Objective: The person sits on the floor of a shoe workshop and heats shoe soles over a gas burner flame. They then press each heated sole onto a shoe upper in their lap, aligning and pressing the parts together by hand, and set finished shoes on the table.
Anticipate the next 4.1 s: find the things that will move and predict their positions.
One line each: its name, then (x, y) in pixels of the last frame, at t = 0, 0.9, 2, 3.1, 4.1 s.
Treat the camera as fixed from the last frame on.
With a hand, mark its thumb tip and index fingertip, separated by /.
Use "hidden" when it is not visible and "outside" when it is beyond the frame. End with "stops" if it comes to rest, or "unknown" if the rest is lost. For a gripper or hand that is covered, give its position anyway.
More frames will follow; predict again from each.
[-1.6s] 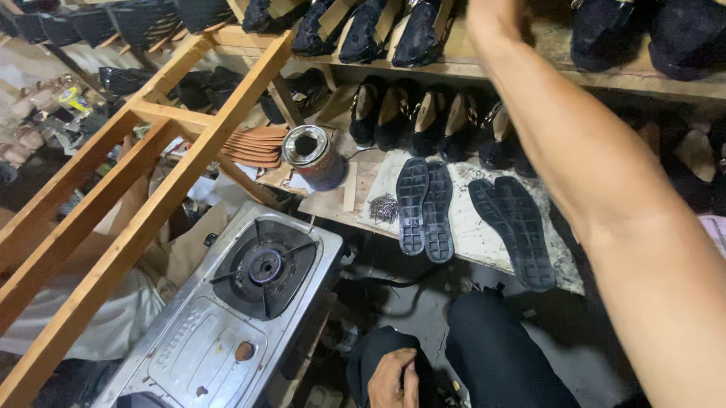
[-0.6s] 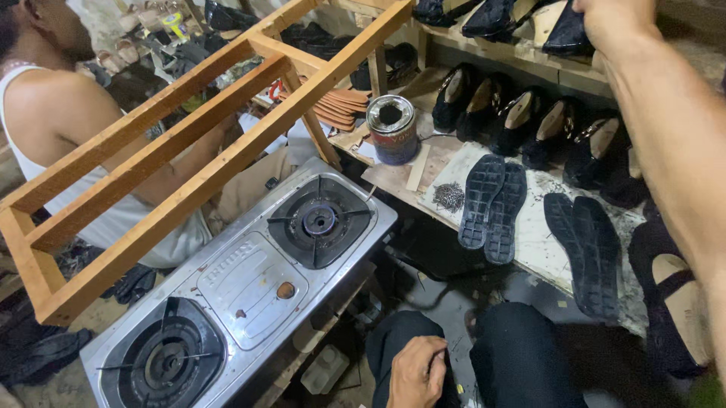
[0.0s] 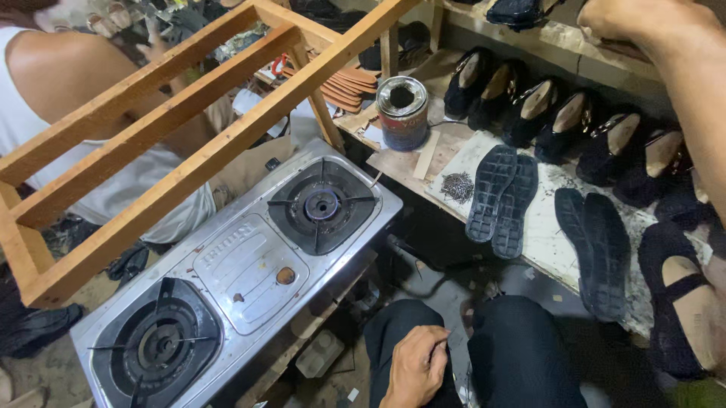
black lace shoe with buckle strap: (618, 43) outside (314, 177) (277, 191) outside
left hand: (441, 348)/(444, 336) outside/(452, 365) (372, 331)/(369, 317) (327, 356)/(323, 342) outside
right hand: (587, 21)/(591, 10) outside/(527, 404) (339, 181)/(343, 168) (306, 186)/(307, 174) outside

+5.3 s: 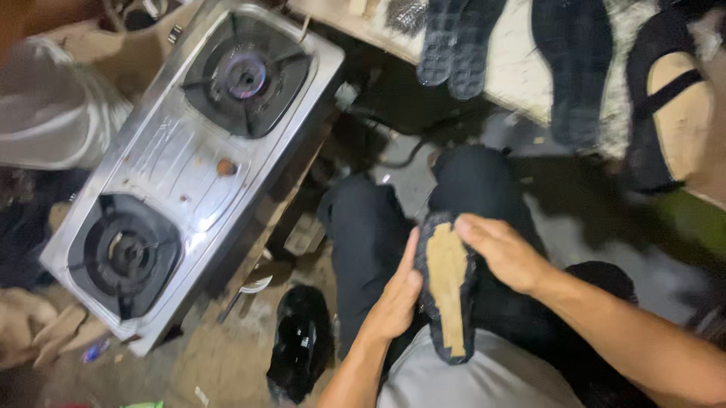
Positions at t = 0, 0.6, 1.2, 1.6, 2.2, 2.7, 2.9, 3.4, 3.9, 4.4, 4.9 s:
black lace shoe with buckle strap: (447, 286) (437, 266) stops
left hand: (416, 274)/(418, 232) (388, 206)/(376, 163) (221, 145)/(233, 109) (213, 158)/(236, 122) (224, 176)/(238, 142) (227, 173)/(243, 138) (225, 171)/(245, 134) (224, 160)/(241, 119) (230, 160)/(246, 128) (226, 168)/(237, 135) (232, 177)/(243, 143)
right hand: (459, 226)/(445, 239) (454, 231)/(451, 212) (352, 325)/(341, 299) (338, 358)/(324, 332) (360, 366)/(350, 340) (367, 371)/(356, 341) (364, 368)/(358, 354) (348, 349)/(340, 329) (362, 352)/(354, 326) (356, 359)/(343, 326) (342, 359)/(331, 335)

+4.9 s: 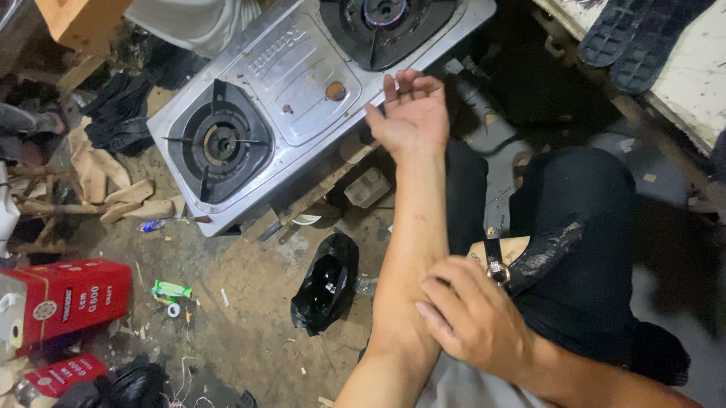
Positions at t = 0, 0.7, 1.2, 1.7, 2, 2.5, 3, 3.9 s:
black rubber sole: outside outside outside (500, 148) (456, 107) outside outside outside
left hand: (358, 102)/(387, 69) (336, 279)/(341, 268) (485, 169)/(494, 148) (514, 145)/(533, 144) (472, 108)/(480, 103) (352, 18)/outside outside outside
right hand: (424, 308)/(426, 281) (691, 219)/(709, 203) outside (592, 147)/(576, 132) (478, 116)/(482, 85) outside outside outside

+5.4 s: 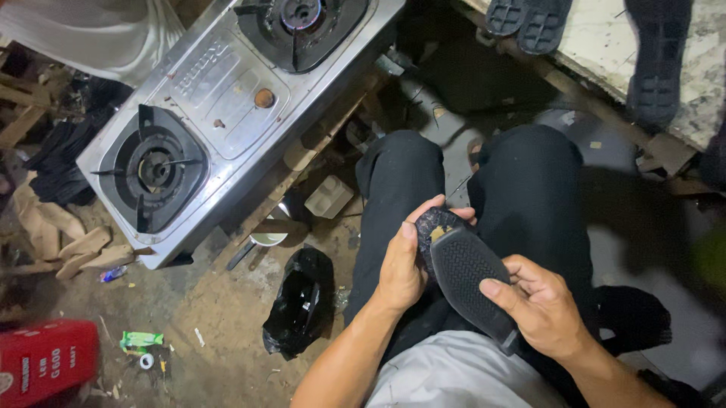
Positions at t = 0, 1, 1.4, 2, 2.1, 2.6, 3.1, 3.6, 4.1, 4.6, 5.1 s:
black lace shoe with buckle strap: (438, 230) (448, 258) (451, 276) (451, 297) (444, 297) (447, 299) (445, 301) (475, 241) (453, 188) (439, 196) (431, 244)
black rubber sole: (473, 283) (457, 293) (442, 310) (432, 325) (430, 323) (435, 322) (442, 323) (483, 268) (452, 228) (447, 215) (438, 265)
left hand: (406, 223)/(444, 197) (422, 260)/(434, 232) (415, 281)/(419, 265) (402, 311)/(400, 293) (399, 307)/(394, 294) (419, 310)/(410, 291) (436, 322)/(426, 300) (439, 280)/(431, 254) (452, 207)/(444, 185) (450, 190)/(454, 147) (440, 253)/(431, 217)
right hand: (487, 286)/(483, 284) (470, 308)/(471, 304) (450, 321)/(453, 317) (454, 335)/(462, 330) (461, 334)/(467, 331) (463, 324)/(471, 323) (450, 322)/(466, 323) (519, 271)/(534, 238) (485, 212)/(486, 192) (477, 201)/(484, 186) (453, 270)/(462, 251)

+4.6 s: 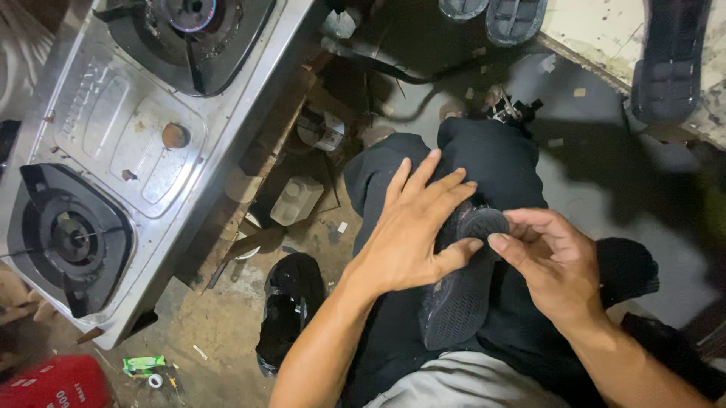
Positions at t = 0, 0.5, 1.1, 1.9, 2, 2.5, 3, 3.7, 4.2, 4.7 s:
black lace shoe with buckle strap: (451, 255) (457, 352) outside outside outside outside outside outside outside outside
black rubber sole: (465, 278) (472, 389) outside outside outside outside outside outside outside outside
left hand: (466, 253)/(466, 192) (475, 385)/(458, 346) outside outside outside outside outside outside outside outside
right hand: (498, 245)/(505, 222) (488, 373)/(497, 349) outside outside outside outside outside/(457, 389) outside/(458, 394) outside outside

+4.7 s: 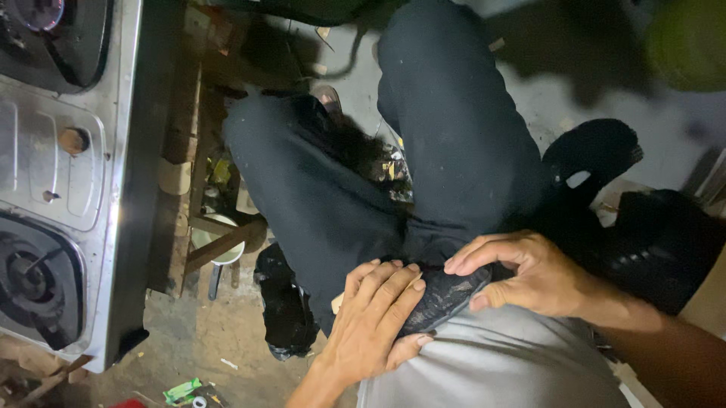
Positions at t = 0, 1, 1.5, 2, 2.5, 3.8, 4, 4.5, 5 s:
black lace shoe with buckle strap: (431, 295) (397, 227) (391, 264) (371, 333) (422, 292) (370, 183) (365, 181) (359, 205) (398, 297)
black rubber sole: (454, 308) (383, 256) (365, 282) (373, 329) (436, 278) (387, 169) (382, 167) (373, 195) (412, 304)
metal shoemaker's pincers: hidden hidden hidden outside outside (453, 118) (443, 105) (465, 162) (529, 273)
small white glue bottle: hidden hidden hidden outside (699, 250) (441, 178) (439, 171) (433, 233) (509, 322)
left hand: (430, 340)/(419, 282) (333, 219)/(251, 147) (277, 309)/(293, 201) (282, 267)/(335, 236) (363, 203)/(379, 185) (352, 102)/(358, 100) (359, 112)/(350, 102) (395, 220)/(359, 133) (434, 340)/(401, 258)
right hand: (477, 310)/(461, 276) (431, 254)/(429, 193) (436, 277)/(415, 222) outside outside (415, 140)/(413, 141) (404, 130)/(409, 140) (432, 194)/(422, 170) (487, 293)/(469, 255)

